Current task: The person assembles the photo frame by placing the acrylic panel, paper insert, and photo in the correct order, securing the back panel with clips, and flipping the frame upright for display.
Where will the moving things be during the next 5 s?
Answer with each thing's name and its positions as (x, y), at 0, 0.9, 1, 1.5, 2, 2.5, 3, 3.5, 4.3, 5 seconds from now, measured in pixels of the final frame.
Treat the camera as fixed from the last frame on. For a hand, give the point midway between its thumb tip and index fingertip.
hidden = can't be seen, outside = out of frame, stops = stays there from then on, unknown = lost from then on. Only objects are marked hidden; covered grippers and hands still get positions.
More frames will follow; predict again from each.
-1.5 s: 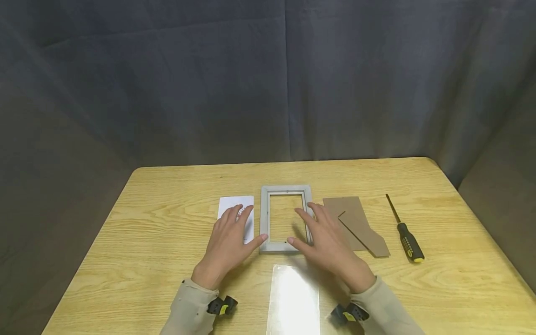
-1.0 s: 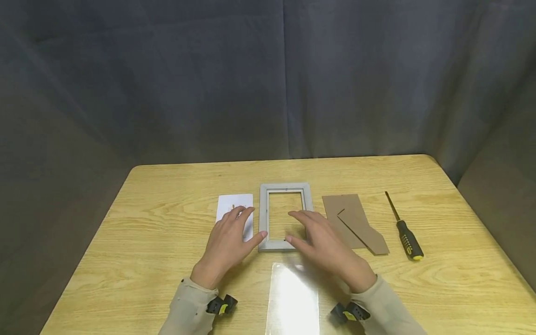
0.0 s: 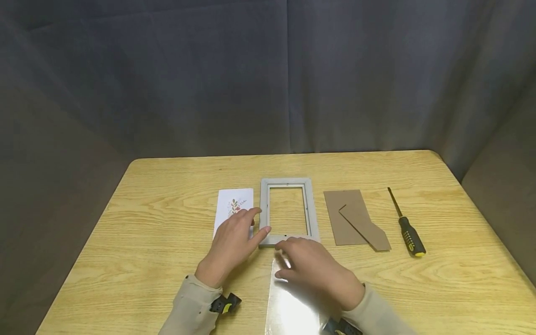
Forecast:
clear acrylic panel: (293, 295) (293, 295) (293, 295) (293, 295) (292, 292) (295, 282) (297, 268) (300, 251) (303, 232) (307, 223)
left hand: (267, 216) (268, 220) (268, 220) (269, 220) (268, 219) (268, 220) (268, 219) (268, 219) (268, 220) (271, 228)
right hand: (277, 255) (289, 275) (289, 276) (288, 274) (284, 270) (284, 240) (289, 229) (298, 217) (312, 199) (320, 190)

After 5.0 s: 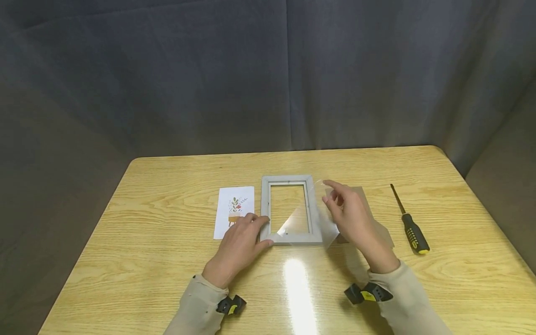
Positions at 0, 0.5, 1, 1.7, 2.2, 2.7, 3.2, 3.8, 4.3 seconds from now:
clear acrylic panel: (308, 221) (310, 217) (311, 216) (311, 209) (306, 204) (299, 202) (295, 204) stops
right hand: (322, 188) (326, 183) (327, 182) (330, 177) (321, 170) (304, 171) (294, 173) (293, 174) (284, 181)

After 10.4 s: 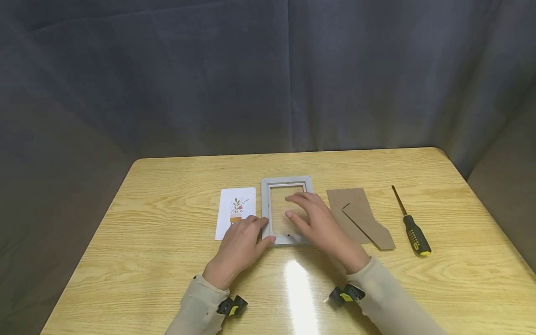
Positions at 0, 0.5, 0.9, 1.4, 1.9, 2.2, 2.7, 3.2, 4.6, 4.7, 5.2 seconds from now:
left hand: (272, 225) (275, 225) (278, 225) (275, 222) (271, 219) (266, 217) (258, 217) (254, 222) (243, 216) (241, 215) (236, 207)
right hand: (286, 204) (290, 208) (289, 212) (289, 212) (287, 215) (286, 216) (283, 221) stops

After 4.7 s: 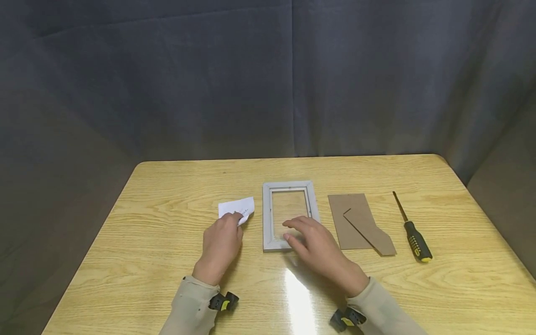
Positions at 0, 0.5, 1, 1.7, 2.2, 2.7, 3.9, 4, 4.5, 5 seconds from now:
white photo with flower print: (235, 212) (238, 207) (245, 207) (255, 204) (264, 213) (273, 217) (278, 215) (278, 215) (284, 215) (290, 214)
left hand: (242, 219) (238, 210) (239, 203) (250, 203) (256, 204) (266, 218) (269, 224) (269, 223) (276, 225) (280, 227)

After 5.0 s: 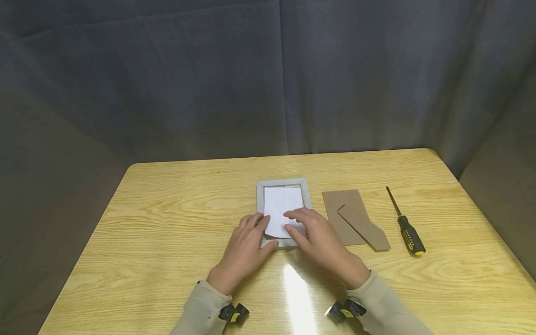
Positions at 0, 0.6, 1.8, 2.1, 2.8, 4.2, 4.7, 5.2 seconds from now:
left hand: (274, 226) (276, 232) (275, 226) (274, 221) (274, 218) (291, 231) (297, 236) (302, 242)

